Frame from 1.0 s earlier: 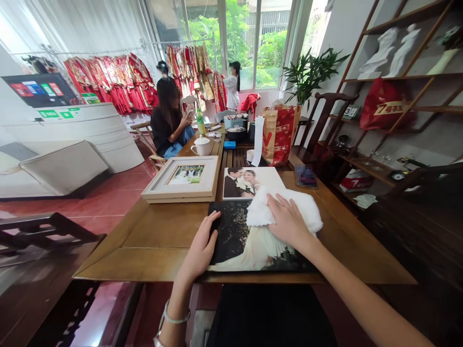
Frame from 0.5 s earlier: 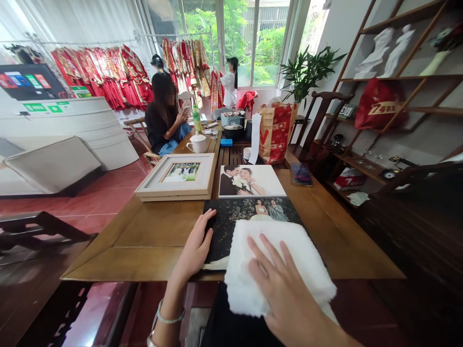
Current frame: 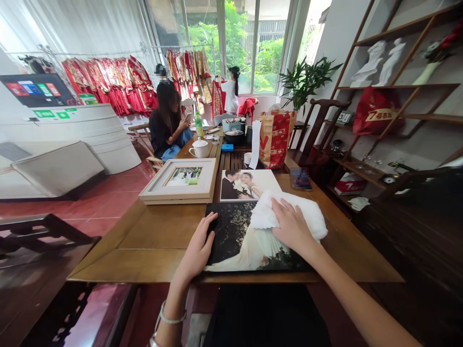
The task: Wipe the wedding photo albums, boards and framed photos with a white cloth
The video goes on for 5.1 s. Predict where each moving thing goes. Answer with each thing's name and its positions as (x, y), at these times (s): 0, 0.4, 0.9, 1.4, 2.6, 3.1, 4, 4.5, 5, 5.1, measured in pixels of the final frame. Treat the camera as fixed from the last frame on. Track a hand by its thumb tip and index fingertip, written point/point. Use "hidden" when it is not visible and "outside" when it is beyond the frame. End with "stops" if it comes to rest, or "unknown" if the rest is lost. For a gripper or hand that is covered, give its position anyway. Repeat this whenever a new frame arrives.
white cleaning cloth: (289, 214) (293, 255) (297, 216) (294, 266) (289, 213) (271, 266) (270, 259) (322, 236) (336, 235) (336, 235)
dark wedding photo board with white back and stand: (258, 236) (258, 236) (258, 236) (258, 236) (258, 236) (258, 236) (258, 236) (256, 235) (248, 239) (246, 241)
left hand: (213, 230)/(218, 216) (213, 230)/(218, 215) (213, 230)/(218, 215) (212, 229)/(219, 215) (213, 230)/(218, 216) (212, 229)/(218, 216) (213, 230)/(218, 216) (218, 231)/(212, 213) (209, 234)/(190, 217) (206, 237)/(187, 219)
right hand: (280, 227)/(269, 206) (294, 287)/(268, 259) (286, 225)/(277, 203) (302, 302)/(263, 262) (279, 228)/(266, 205) (280, 305)/(244, 268) (291, 289)/(247, 262) (340, 244)/(330, 249) (365, 274)/(337, 246) (341, 288)/(319, 250)

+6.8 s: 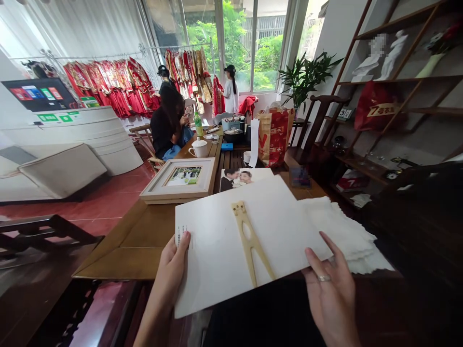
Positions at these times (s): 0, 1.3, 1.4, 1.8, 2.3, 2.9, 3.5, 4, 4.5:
white cleaning cloth: (340, 232) (340, 232) (340, 232) (340, 232) (340, 232) (369, 265) (343, 283) (293, 235) (288, 230)
left hand: (197, 230)/(199, 230) (213, 234)/(197, 220) (214, 234)/(198, 221) (215, 233)/(203, 223) (214, 232)/(195, 220) (326, 300)/(332, 245) (288, 259)/(298, 240) (209, 230)/(208, 218) (210, 231)/(210, 217)
right hand: (304, 247)/(317, 226) (293, 274)/(300, 254) (293, 273)/(300, 254) (292, 271)/(300, 250) (349, 256)/(353, 229) (391, 285)/(389, 282) unknown

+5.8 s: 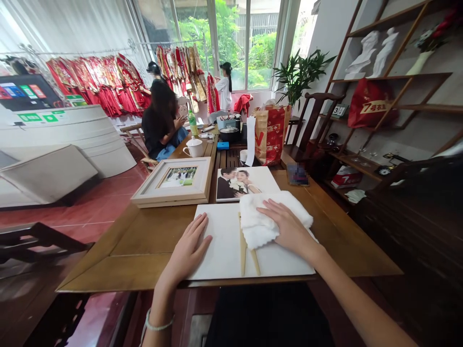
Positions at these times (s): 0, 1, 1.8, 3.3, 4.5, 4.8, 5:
white cleaning cloth: (275, 218) (278, 221) (258, 225) (239, 228) (247, 251) (251, 221) (256, 271)
left hand: (209, 236)/(210, 217) (209, 236)/(210, 217) (209, 236)/(210, 217) (201, 231)/(206, 217) (206, 232)/(209, 219) stops
right hand: (272, 233)/(257, 211) (280, 239)/(260, 218) (257, 246)/(240, 219) (241, 251)/(223, 235) (241, 266)/(229, 247) (253, 239)/(235, 222) (260, 298)/(232, 276)

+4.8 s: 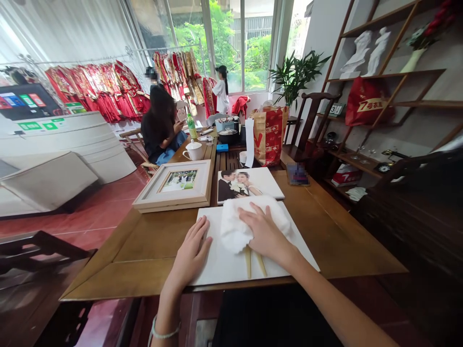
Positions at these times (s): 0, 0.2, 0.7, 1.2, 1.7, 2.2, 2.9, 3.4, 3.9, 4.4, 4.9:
white cleaning cloth: (253, 223) (260, 274) (279, 216) (295, 276) (280, 220) (299, 238) (310, 282) (270, 226) (274, 234) (261, 261) (248, 220)
right hand: (256, 240)/(237, 224) (265, 301)/(236, 279) (280, 232)/(260, 210) (315, 308)/(263, 262) (288, 240)/(259, 216) (317, 260)/(274, 233) (342, 313)/(274, 273) (274, 247)/(249, 222) (282, 256)/(250, 229) (271, 290)/(232, 259) (247, 239)/(229, 218)

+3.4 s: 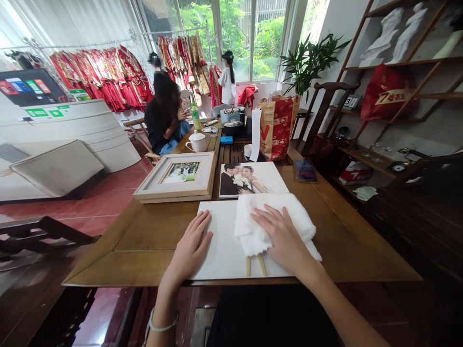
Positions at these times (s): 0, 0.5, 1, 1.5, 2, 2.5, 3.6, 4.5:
white cleaning cloth: (273, 223) (278, 232) (262, 259) (250, 215) (242, 280) (242, 241) (254, 235) (258, 271)
right hand: (276, 245)/(252, 218) (285, 254)/(253, 225) (272, 289)/(232, 255) (248, 234)/(231, 213) (220, 317)/(214, 265) (223, 262)/(219, 236) (240, 250)/(229, 231) (248, 298)/(230, 259)

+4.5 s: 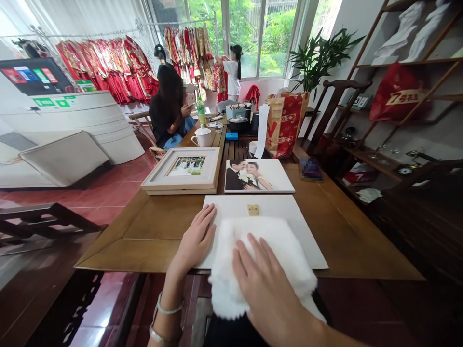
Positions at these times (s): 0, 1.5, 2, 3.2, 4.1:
white cleaning cloth: (260, 264) (296, 212) (307, 229) (301, 207) (286, 215)
right hand: (251, 288)/(233, 252) (300, 232)/(272, 211) (323, 252)/(286, 222) (297, 224)/(279, 204) (280, 233)/(263, 208)

